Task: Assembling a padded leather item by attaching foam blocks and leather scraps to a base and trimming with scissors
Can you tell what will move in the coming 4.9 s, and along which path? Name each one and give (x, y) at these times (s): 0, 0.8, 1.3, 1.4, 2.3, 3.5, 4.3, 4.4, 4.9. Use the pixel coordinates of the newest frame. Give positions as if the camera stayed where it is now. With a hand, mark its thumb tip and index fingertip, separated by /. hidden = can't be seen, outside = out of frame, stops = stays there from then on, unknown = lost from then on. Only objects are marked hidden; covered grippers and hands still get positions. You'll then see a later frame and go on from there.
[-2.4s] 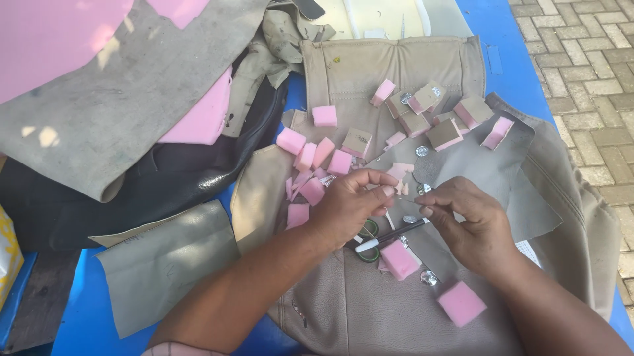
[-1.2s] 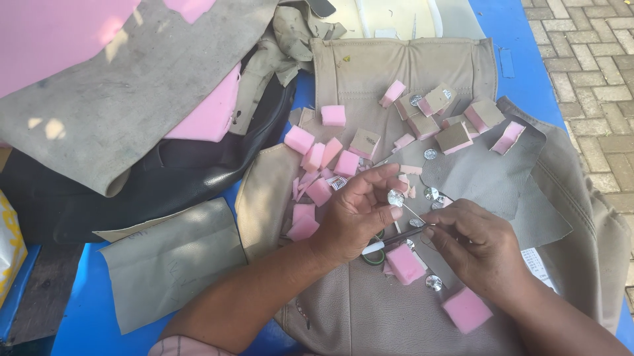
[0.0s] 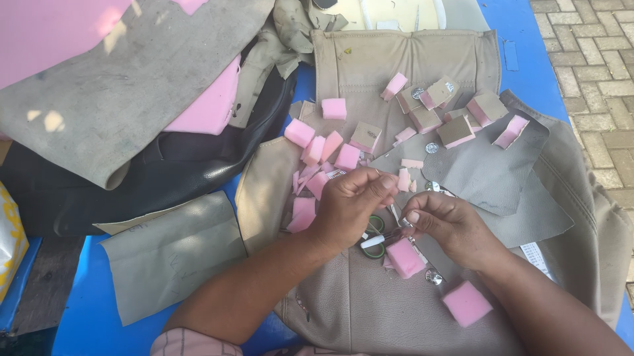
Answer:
needle with brown thread: (394, 214) (404, 188) (414, 188) (412, 189) (417, 189) (416, 202) (407, 207) (406, 207) (403, 210)
shiny silver button: (407, 230) (417, 214) (417, 215) (416, 215) (416, 214) (417, 214) (415, 213) hidden hidden
small tan leather square: hidden (357, 177) (360, 184) (360, 185) (376, 177) (394, 195) (391, 198) (391, 199) (386, 203)
left hand: (390, 178)/(393, 187) (399, 193)/(404, 183) (350, 183)/(348, 166) (352, 194)/(347, 172) (374, 173)/(377, 145) (386, 204)/(403, 175) (378, 211)/(395, 187) (379, 214)/(394, 188) (384, 216)/(394, 190)
right hand: (408, 215)/(404, 220) (412, 199)/(412, 189) (425, 195)/(412, 193) (426, 194)/(411, 193) (422, 205)/(411, 203) (432, 216)/(426, 204) (427, 218)/(420, 209) stops

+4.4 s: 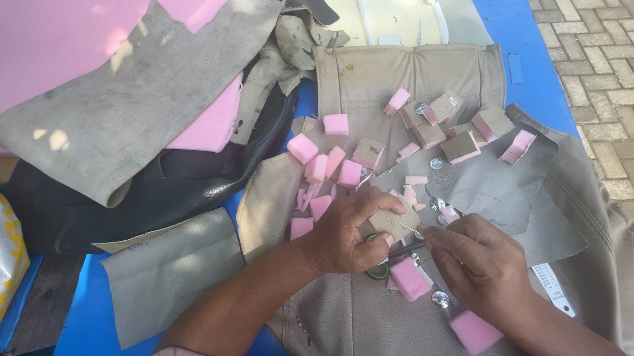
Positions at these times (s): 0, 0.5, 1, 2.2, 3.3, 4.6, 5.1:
small tan leather square: (395, 221) (390, 224) (389, 224) (392, 227) (391, 215) (406, 234) (396, 222)
pink foam block: hidden hidden hidden (398, 244) (404, 234) (415, 250) (396, 208)
left hand: (383, 236)/(398, 210) (388, 237)/(399, 211) (385, 236)/(396, 211) (379, 232)/(401, 219) (395, 226)/(408, 204) (394, 241)/(411, 232) (393, 229)/(407, 220)
right hand: (434, 240)/(426, 232) (430, 239)/(426, 235) (431, 240)/(426, 237) (415, 236)/(415, 234) (417, 230)/(417, 224) (425, 235)/(426, 239) (413, 226)/(412, 225)

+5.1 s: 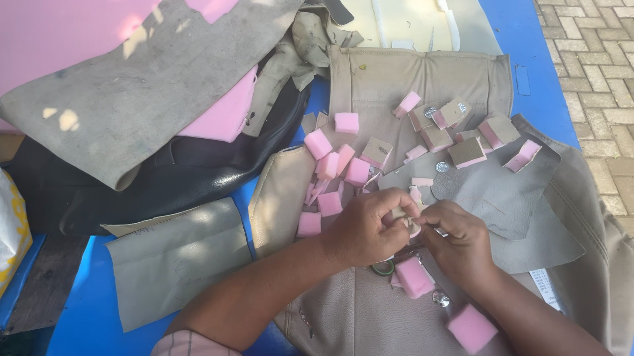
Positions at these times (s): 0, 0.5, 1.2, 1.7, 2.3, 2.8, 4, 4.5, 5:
needle with brown thread: hidden hidden (439, 208) (421, 216) (432, 221) (417, 234) (397, 215) hidden hidden
shiny silver button: hidden hidden (426, 231) (427, 233) (429, 236) hidden hidden hidden (423, 258)
small tan leather square: (400, 220) (391, 184) (407, 207) (414, 221) (407, 212) (406, 213) (416, 209) (424, 204) (423, 203)
pink foam block: (401, 205) (386, 172) (387, 206) (391, 220) (384, 217) (385, 219) (393, 212) (407, 195) (407, 196)
left hand: (398, 226)/(412, 217) (397, 198)/(385, 169) (405, 227)/(416, 179) (403, 234)/(426, 199) (400, 229)/(409, 195) (400, 233)/(411, 201) (413, 223)/(414, 196) (405, 218)/(407, 212) (404, 212)/(405, 215)
right hand: (415, 224)/(415, 223) (413, 213)/(409, 212) (449, 227)/(439, 225) (440, 231)/(434, 221) (442, 247)/(442, 229) (430, 259)/(430, 243) (415, 237)/(408, 236) (423, 233)/(417, 234) (418, 226)/(415, 231)

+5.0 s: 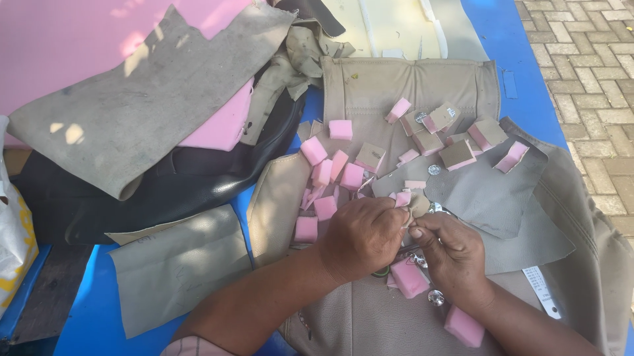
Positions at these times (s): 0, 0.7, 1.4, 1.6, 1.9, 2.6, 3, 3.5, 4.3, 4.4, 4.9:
needle with brown thread: hidden (411, 213) (405, 197) (413, 205) (422, 194) (444, 197) (427, 208) (524, 145) (562, 137) (600, 138) hidden
shiny silver button: (420, 260) (419, 259) (421, 259) (420, 258) (423, 256) (424, 257) (419, 253) (413, 247) (398, 244) (396, 241) (379, 224)
small tan leather square: (418, 206) (416, 206) (405, 192) (411, 205) (416, 208) (425, 233) (423, 229) (422, 225) (415, 223) (413, 225) (390, 215)
pink foam block: (402, 199) (404, 202) (394, 184) (404, 199) (408, 194) hidden hidden hidden hidden hidden (323, 245)
left hand: (399, 215)/(400, 217) (394, 212)/(400, 223) (391, 200)/(398, 193) (399, 212)/(408, 210) (398, 209)/(413, 205) (410, 221)/(420, 222) (404, 212)/(409, 214) (405, 226)/(421, 220) (408, 216)/(422, 201) (404, 215)/(418, 201) (388, 207)/(401, 194)
right hand: (415, 229)/(412, 233) (412, 219)/(410, 224) (411, 222)/(408, 225) (413, 218)/(409, 223) (433, 198)/(430, 198) (451, 188)/(439, 200) (433, 201)/(424, 202) (503, 159)/(506, 165) (553, 153)/(560, 154) (589, 150)/(599, 153) (600, 155)/(609, 142)

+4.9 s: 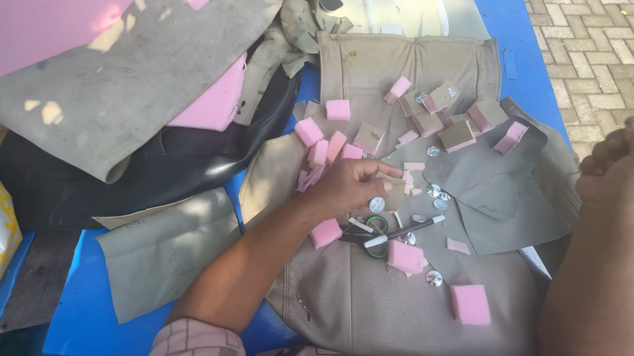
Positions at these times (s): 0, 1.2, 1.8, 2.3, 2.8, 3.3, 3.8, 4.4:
needle with brown thread: hidden (454, 158) (395, 178) (403, 176) (396, 182) (379, 172) (387, 155) (390, 180)
shiny silver button: (376, 205) (392, 235) (392, 208) (400, 202) (399, 194) (388, 184) (389, 200) hidden
small tan leather square: (388, 195) (408, 228) (406, 187) (398, 191) (398, 207) (394, 189) (391, 185) (397, 200)
left hand: (386, 186)/(400, 174) (398, 215)/(414, 215) (398, 182)/(394, 180) (384, 195)/(398, 181) (391, 191)/(394, 179) (383, 177)/(387, 162) (379, 169)/(383, 160) (391, 176)/(393, 171)
right hand: (599, 134)/(608, 121) (462, 151)/(468, 155) (400, 212)/(406, 198) (402, 199)/(407, 195) (408, 193)/(411, 183) (391, 214)/(401, 207) (390, 219)/(407, 209) (411, 191)/(417, 199)

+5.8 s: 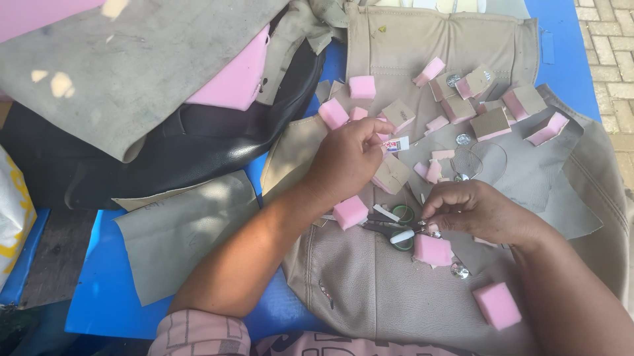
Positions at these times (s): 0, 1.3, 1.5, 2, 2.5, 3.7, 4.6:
needle with brown thread: (380, 139) (403, 170) (417, 185) (428, 184) (435, 177) (434, 178) (432, 184)
small tan leather square: (390, 174) (404, 191) (406, 194) (406, 194) (406, 194) hidden hidden
shiny silver button: (422, 225) (420, 175) (414, 174) (425, 172) (427, 175) (427, 175) (427, 181)
left hand: (371, 149)/(388, 121) (407, 183)/(430, 156) (403, 179)/(420, 165) (414, 185)/(427, 149) (414, 187)/(428, 152) (414, 185)/(426, 153) (417, 186)/(427, 174)
right hand: (429, 224)/(424, 223) (414, 205)/(408, 201) (435, 188)/(427, 188) (448, 177)/(441, 176) (444, 172)/(440, 171) (444, 176)/(442, 176) (431, 182)/(433, 177)

